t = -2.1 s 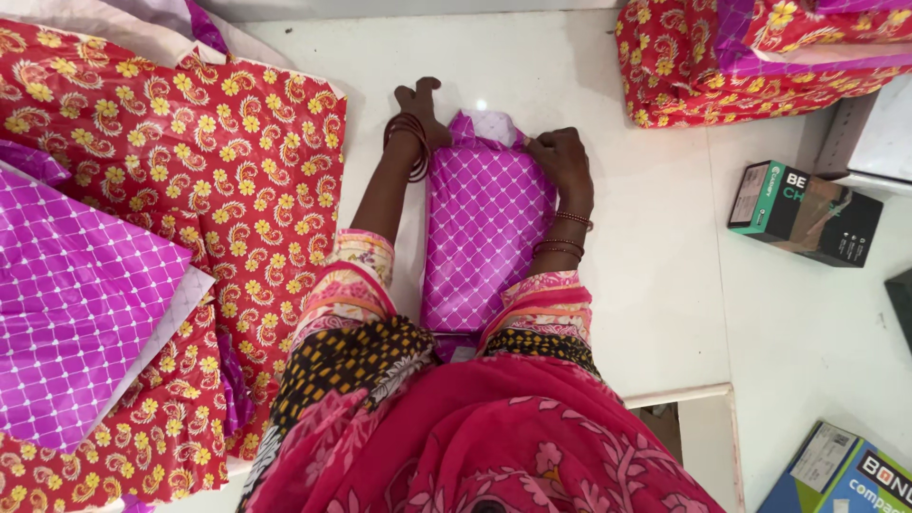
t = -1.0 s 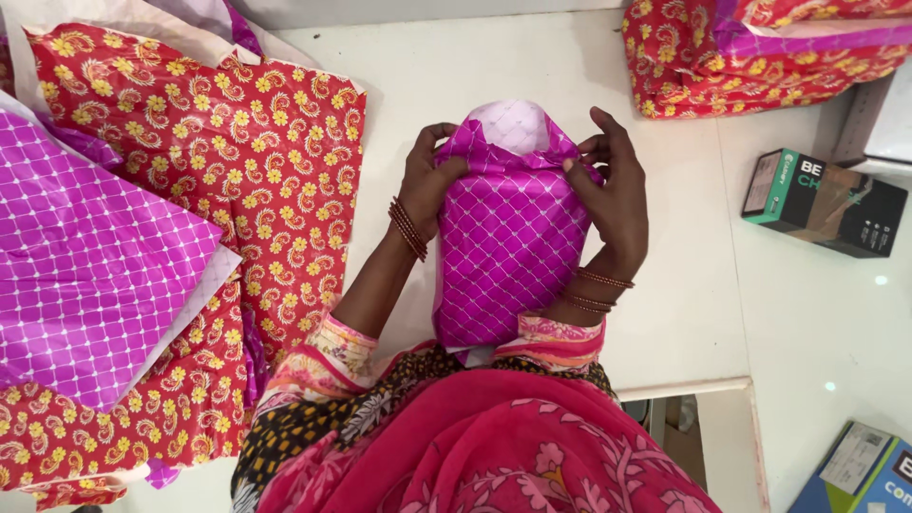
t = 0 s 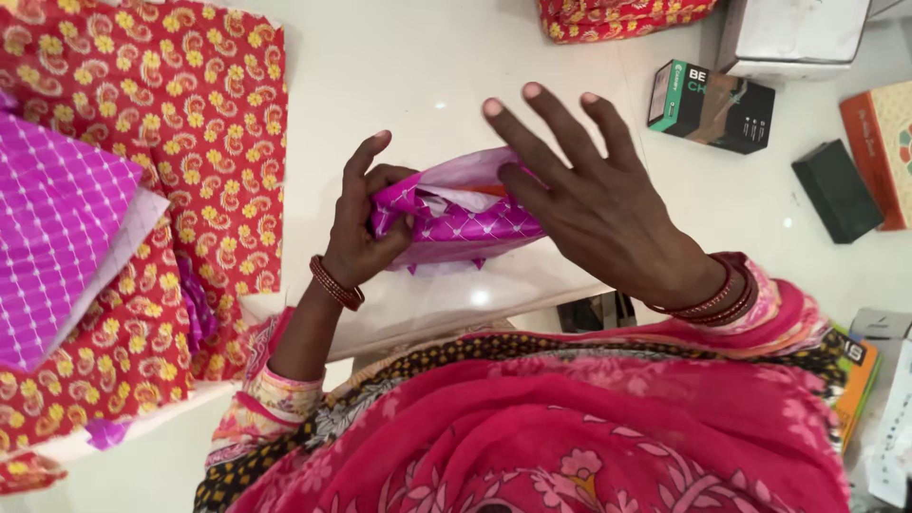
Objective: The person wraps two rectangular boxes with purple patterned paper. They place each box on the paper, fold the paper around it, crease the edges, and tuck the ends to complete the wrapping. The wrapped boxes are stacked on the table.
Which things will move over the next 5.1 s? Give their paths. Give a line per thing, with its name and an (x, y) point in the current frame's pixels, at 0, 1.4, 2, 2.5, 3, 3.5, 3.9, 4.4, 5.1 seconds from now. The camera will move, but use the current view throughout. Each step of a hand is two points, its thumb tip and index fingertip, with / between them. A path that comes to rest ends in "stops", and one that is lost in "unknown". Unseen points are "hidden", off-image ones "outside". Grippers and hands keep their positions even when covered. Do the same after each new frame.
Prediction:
box wrapped in purple patterned paper: (459, 221) (456, 209) (440, 212) (441, 205) (433, 211) (433, 216) (434, 210) (434, 207) (437, 231)
left hand: (404, 218)/(378, 128) (393, 216)/(362, 126) (379, 211)/(364, 123) (396, 208)/(381, 135) (381, 213)/(399, 194) (378, 222)/(388, 230) (375, 210)/(383, 222) (383, 226)/(389, 217) (385, 235)/(401, 196)
right hand: (537, 182)/(521, 165) (531, 203)/(550, 200) (512, 198)/(517, 199) (495, 194)/(496, 159) (501, 197)/(486, 185) (495, 206)/(475, 205) (485, 217)/(466, 209) (483, 216)/(470, 208) (538, 190)/(512, 173)

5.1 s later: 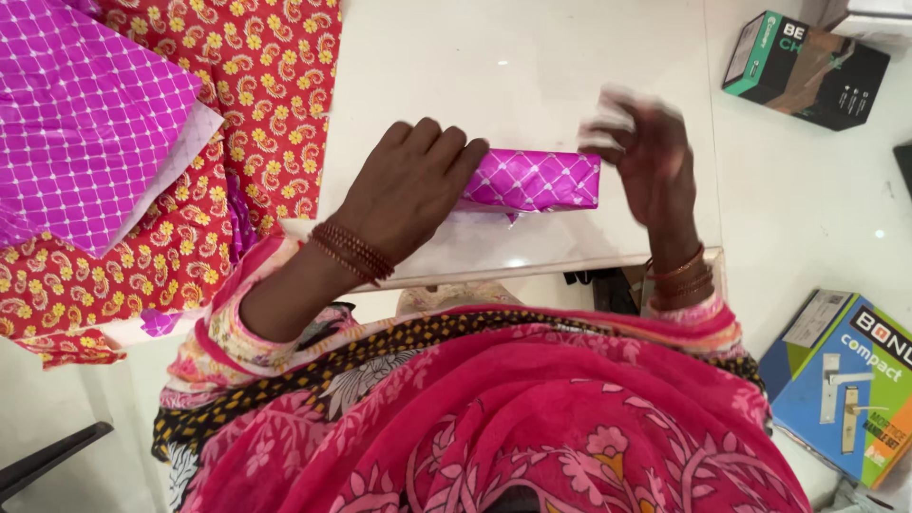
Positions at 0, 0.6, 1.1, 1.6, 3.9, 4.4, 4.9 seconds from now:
box wrapped in purple patterned paper: (510, 182) (465, 244) (453, 200) (513, 111) hidden hidden hidden
left hand: (454, 180)/(477, 139) (421, 318)/(431, 288) (380, 254)/(379, 252) (426, 205)/(379, 139) unknown
right hand: (625, 148)/(596, 126) (502, 173)/(510, 181) (555, 165)/(552, 160) (638, 136)/(638, 129) unknown

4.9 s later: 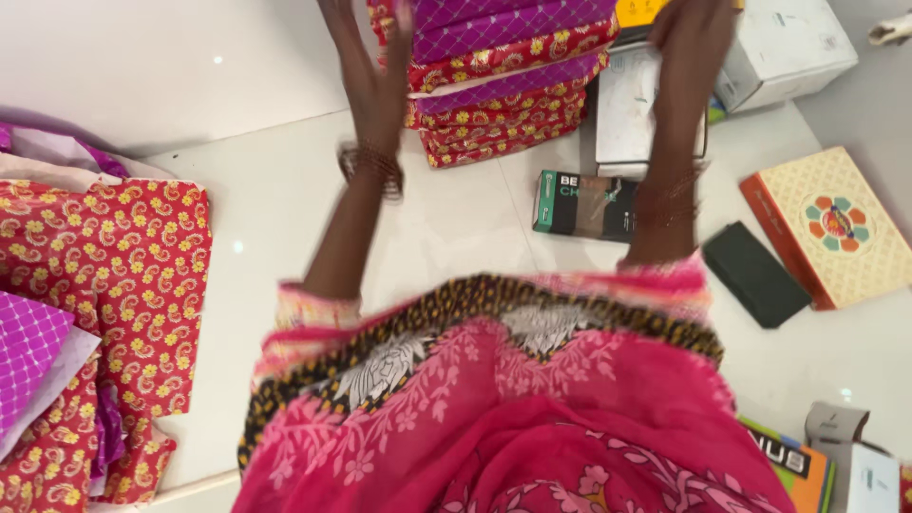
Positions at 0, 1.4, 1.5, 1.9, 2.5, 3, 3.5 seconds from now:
cream and orange box with flower emblem: (835, 225) (835, 225) (835, 225) (832, 229) (837, 203) (804, 234) (525, 317)
left hand: (407, 35)/outside (831, 305)/(829, 277) (828, 289)/(822, 265) (858, 242)/(826, 230) (881, 241)/(837, 228) (730, 280)/(681, 261) (454, 392)/(437, 377)
right hand: outside (878, 301)/(876, 290) (908, 280)/(898, 277) outside (909, 242)/(896, 254) (891, 312)/(870, 300) (592, 385)/(574, 367)

